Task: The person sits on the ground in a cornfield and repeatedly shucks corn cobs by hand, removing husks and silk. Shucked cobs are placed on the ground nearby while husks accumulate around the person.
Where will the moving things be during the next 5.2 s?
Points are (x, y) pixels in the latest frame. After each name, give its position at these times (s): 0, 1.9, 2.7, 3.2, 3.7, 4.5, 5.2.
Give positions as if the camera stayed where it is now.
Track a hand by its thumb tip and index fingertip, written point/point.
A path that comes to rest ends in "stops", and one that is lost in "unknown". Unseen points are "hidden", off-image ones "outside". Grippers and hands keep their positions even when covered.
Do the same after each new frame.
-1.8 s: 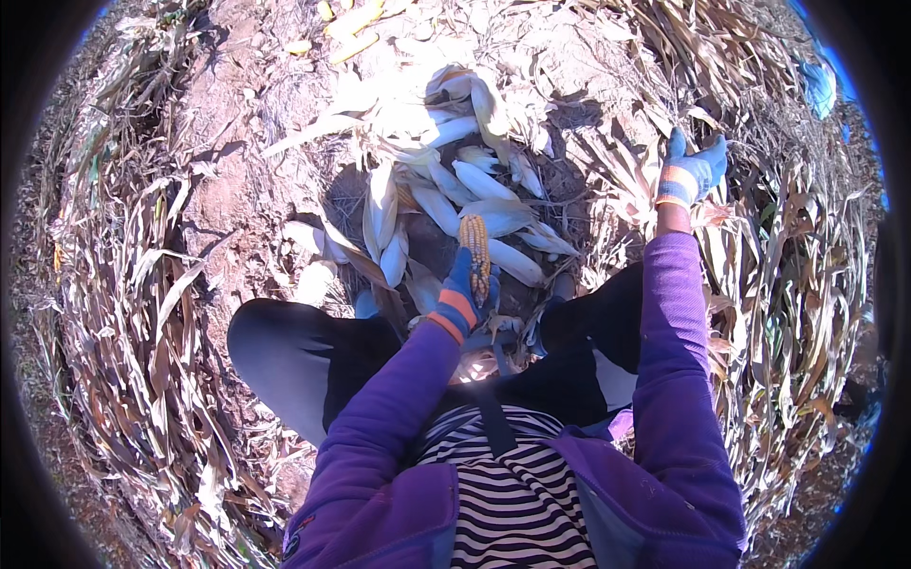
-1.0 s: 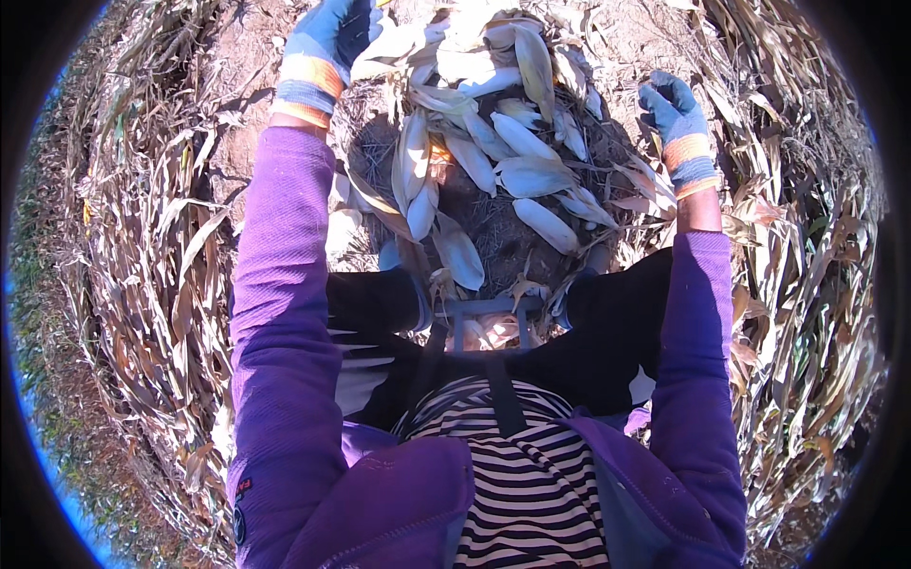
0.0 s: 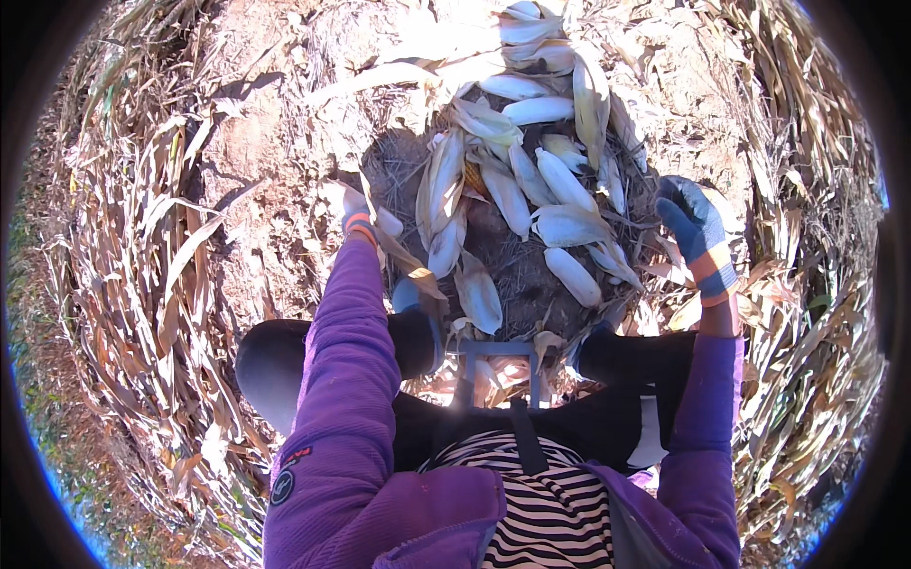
ear of corn: (370, 213) (770, 332) (671, 271) (642, 277) (687, 303) (703, 324) (684, 235)
left hand: (369, 201)/(356, 210) (629, 258)/(601, 183) (585, 194)/(595, 185) (465, 116)/(488, 112) (499, 143)/(516, 145) (514, 161)/(509, 165) (462, 152)/(491, 175)
right hand: (663, 204)/(663, 184) (697, 221)/(696, 215) (646, 258)/(636, 240) (623, 332)/(611, 314) (579, 244)/(581, 204) (563, 216)/(584, 178) (624, 207)/(642, 175)

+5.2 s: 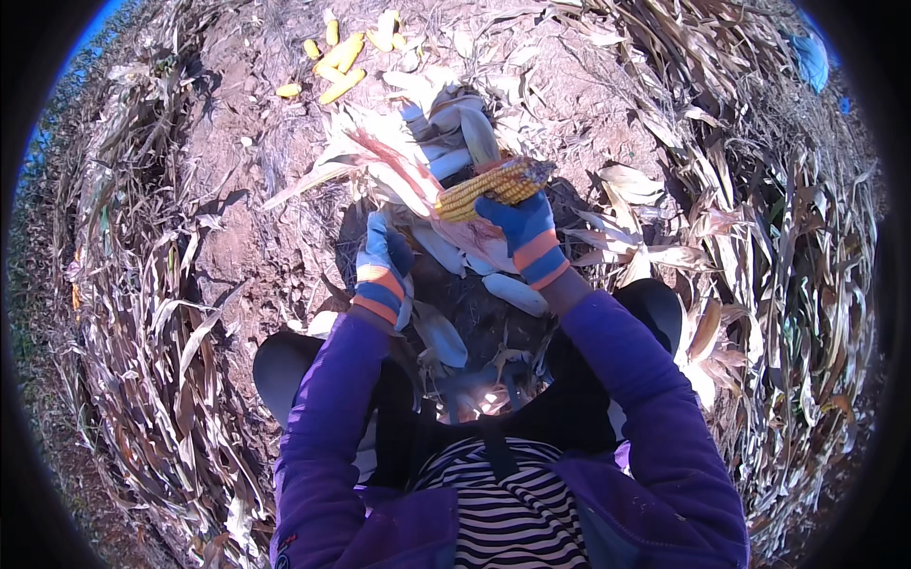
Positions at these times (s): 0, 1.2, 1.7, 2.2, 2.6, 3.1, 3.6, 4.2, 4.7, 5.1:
ear of corn: (487, 191) (407, 254) (397, 266) (394, 296) (454, 261) hidden hidden hidden hidden hidden
ear of corn: (397, 301) (397, 301) (397, 301) (397, 301) (397, 301) (397, 301) (397, 301) (399, 300) (394, 268) (369, 263)
pinkish corn husk bunch: (391, 164) (332, 188) (308, 197) (255, 233) (176, 311) (279, 292) stops
left hand: (369, 214)/(398, 226) (346, 211)/(358, 210) (323, 211)/(337, 207) (253, 245)/(261, 240) (166, 299)/(196, 275) (182, 295)/(193, 285) (176, 286)/(187, 269) (228, 248)/(239, 231) (285, 232)/(294, 222) (380, 242)/(378, 232)
right hand: (480, 204)/(491, 175) (434, 297)/(434, 246) (431, 310)/(425, 263) (407, 319)/(399, 310) (438, 252)/(441, 269) (391, 187)/(390, 184) (418, 302)/(424, 296) (397, 304)/(414, 298) (400, 296)/(410, 271) (395, 296)/(397, 250)

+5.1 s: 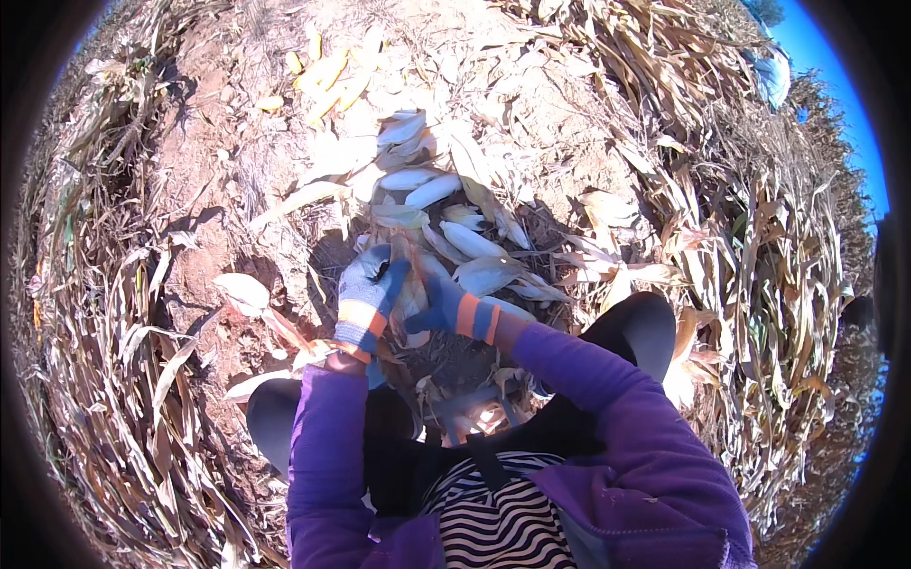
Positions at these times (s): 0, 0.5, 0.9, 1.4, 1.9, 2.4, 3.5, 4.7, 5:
ear of corn: (408, 289) (472, 268) (517, 296) (536, 279) (531, 295) (510, 287) (535, 292) (551, 255) (518, 274)
left hand: (397, 266)/(391, 257) (423, 267)/(420, 263) (445, 281)/(442, 278) (447, 286)/(456, 270) (453, 293)/(461, 254) (448, 285)/(450, 264) (447, 261)/(450, 261) (472, 303)/(480, 308) (439, 266)/(474, 287)
right hand: (403, 323)/(399, 275) (438, 282)/(445, 254) (452, 290)/(449, 256) (455, 292)/(446, 257) (474, 294)/(457, 254) (478, 284)/(471, 252) (502, 229)/(493, 220) (550, 199)/(549, 192) (526, 222)/(522, 212)

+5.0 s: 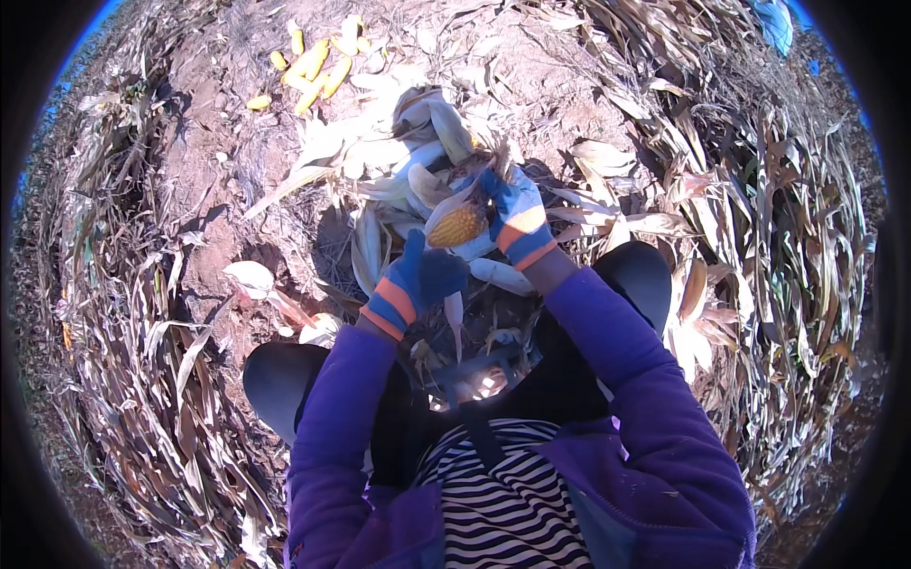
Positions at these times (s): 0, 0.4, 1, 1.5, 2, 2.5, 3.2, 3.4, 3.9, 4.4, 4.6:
ear of corn: (455, 222) (442, 259) (434, 271) (393, 271) (407, 262) (404, 275) (402, 289) (391, 302) (440, 294) (281, 94) hidden
pinkish corn husk bunch: hidden (416, 196) (432, 207) (370, 223) (384, 227) (340, 207) (295, 242) (277, 262) (161, 292) hidden hidden
pale loose husk leaf: hidden hidden hidden hidden hidden hidden (418, 380) (418, 380) (411, 365) (319, 178) (387, 291)
left hand: (412, 227)/(454, 246) (431, 237)/(441, 219) (438, 246)/(429, 228) (384, 236)/(397, 235) (390, 244)/(396, 235) (366, 239)/(364, 231) (351, 251)/(349, 248) (340, 243)/(341, 242) (168, 276)/(179, 265) (187, 286)/(191, 279) (191, 268)/(192, 259)
right hand: (488, 173)/(485, 163) (474, 188)/(471, 183) (517, 151)/(508, 148) (424, 225)/(425, 213) (388, 286)/(384, 250) (406, 298)/(403, 276) (401, 298)/(390, 282) (402, 301)/(385, 300) (432, 279)/(434, 288) (349, 186)/(347, 185) (423, 304)/(415, 287)

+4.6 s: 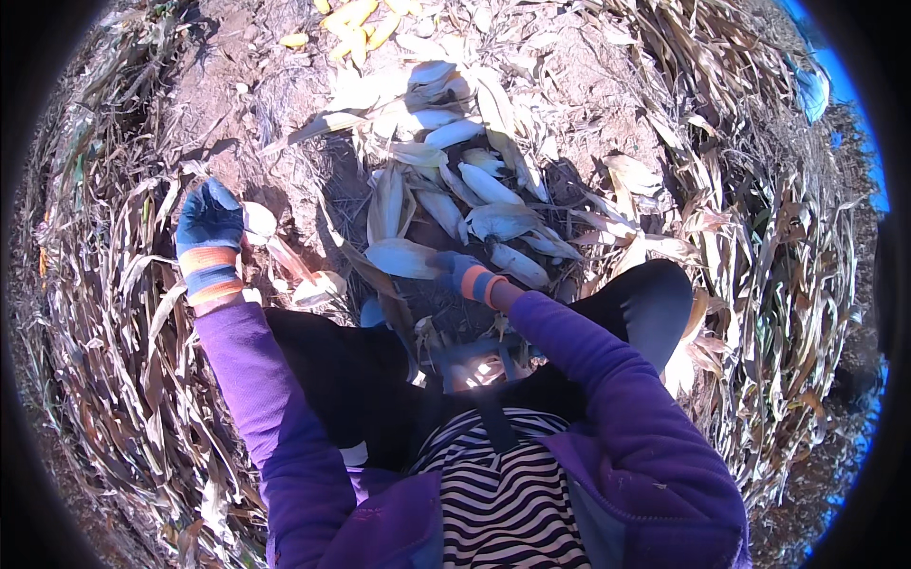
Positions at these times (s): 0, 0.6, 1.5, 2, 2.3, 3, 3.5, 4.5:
ear of corn: (520, 265) (512, 261) (449, 234) (471, 235) (491, 235) (505, 233) (507, 239) (506, 250)
pale loose husk leaf: (404, 259) (434, 288) stops
left hand: (195, 198)/(198, 187) (231, 165)/(242, 150) (400, 175)/(409, 178) (455, 197)/(473, 207) (470, 196)/(481, 193) (493, 214)/(495, 199) (492, 212)/(492, 198) (482, 214)/(488, 204)
right hand: (437, 279)/(429, 260) (511, 262)/(518, 253) (457, 247)/(444, 220) (478, 265)/(458, 233) (499, 215)/(498, 179) (497, 171)/(503, 159) (502, 173)/(516, 162) (496, 175)/(512, 161)

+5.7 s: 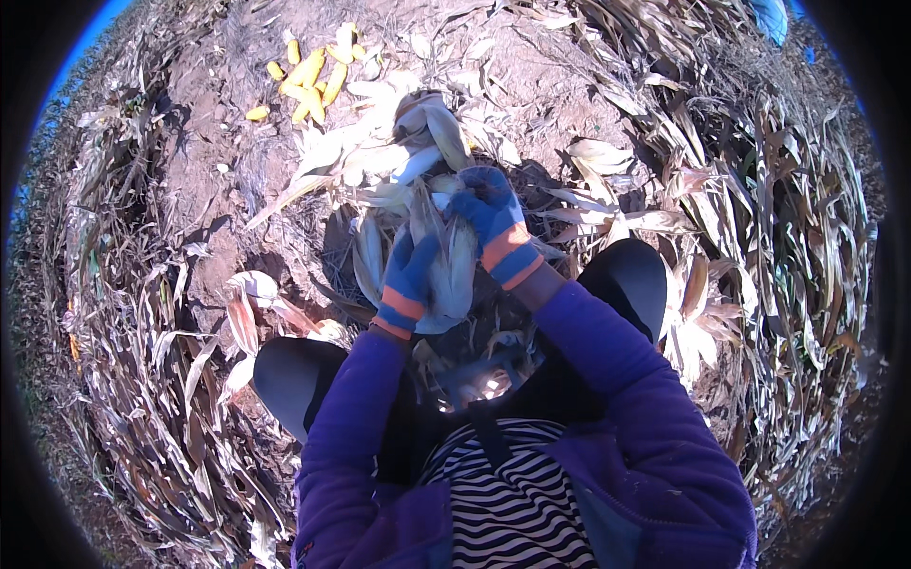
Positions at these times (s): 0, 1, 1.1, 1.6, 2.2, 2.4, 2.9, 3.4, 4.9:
ear of corn: (444, 256) (416, 257) (393, 252) (345, 253) (364, 242) (364, 243) (391, 246) (419, 240) (455, 188)
left hand: (430, 237)/(431, 217) (378, 232)/(380, 227) (346, 236)/(351, 236) (279, 238)/(299, 228) (324, 229)/(324, 222) (342, 227)/(335, 215) (358, 228)/(356, 211) (383, 227)/(396, 220) (267, 251)/(274, 252)
right hand: (456, 198)/(462, 180) (428, 234)/(426, 220) (429, 235)/(425, 222) (460, 227)/(451, 217) (415, 261)/(408, 242) (414, 260)/(407, 239) (415, 271)/(415, 238) (409, 262)/(418, 230) (475, 180)/(472, 167)

